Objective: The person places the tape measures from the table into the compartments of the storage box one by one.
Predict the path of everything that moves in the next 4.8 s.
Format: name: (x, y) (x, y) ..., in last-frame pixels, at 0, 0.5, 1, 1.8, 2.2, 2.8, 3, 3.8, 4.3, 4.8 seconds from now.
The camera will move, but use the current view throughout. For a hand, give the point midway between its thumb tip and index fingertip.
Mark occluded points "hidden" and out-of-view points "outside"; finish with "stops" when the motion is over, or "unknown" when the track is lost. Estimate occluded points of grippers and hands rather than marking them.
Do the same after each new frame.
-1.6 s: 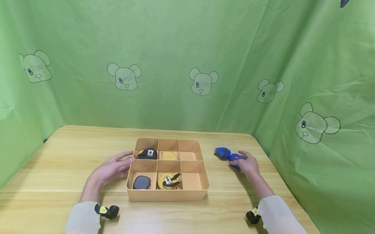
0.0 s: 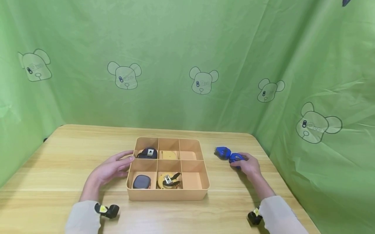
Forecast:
blue tape measure: (236, 160) (236, 159) (238, 156) (235, 153) (232, 152) (227, 149) (225, 149) (214, 145) (208, 144) (201, 143)
right hand: (244, 158) (244, 158) (245, 155) (241, 152) (238, 151) (233, 147) (231, 147) (221, 144) (214, 143) (207, 142)

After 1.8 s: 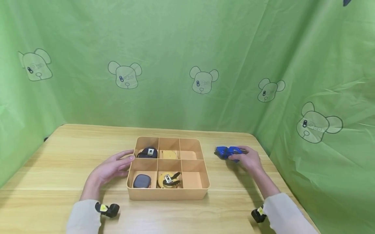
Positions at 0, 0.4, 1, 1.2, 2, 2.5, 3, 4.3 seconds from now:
blue tape measure: (236, 153) (232, 151) (227, 148) (225, 148) (214, 145) (208, 144) (201, 142) (194, 145)
right hand: (241, 152) (238, 150) (233, 147) (231, 147) (221, 144) (214, 143) (207, 142) (200, 144)

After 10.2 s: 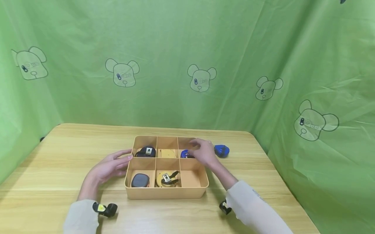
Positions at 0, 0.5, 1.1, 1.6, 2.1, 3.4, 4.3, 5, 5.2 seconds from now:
right hand: (198, 146) (203, 142) (213, 140) (223, 139) (228, 140) (229, 147) stops

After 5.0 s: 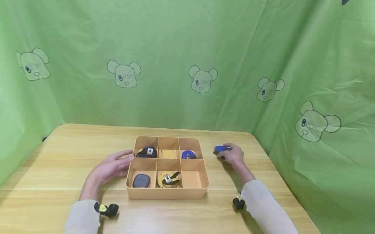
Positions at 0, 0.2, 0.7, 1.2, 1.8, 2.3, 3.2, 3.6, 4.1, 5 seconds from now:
blue tape measure: (222, 151) (222, 151) (222, 151) (221, 150) (221, 149) (219, 147) (214, 145) (211, 145) (206, 148) (197, 158)

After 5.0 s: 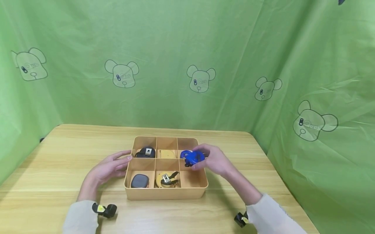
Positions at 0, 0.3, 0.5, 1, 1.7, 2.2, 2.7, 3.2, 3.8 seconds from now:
blue tape measure: (195, 158) (194, 161) (193, 164) (192, 167) (192, 170) (191, 172) (191, 173) (191, 173) (192, 182)
right hand: (201, 158) (200, 161) (199, 163) (198, 167) (198, 171) stops

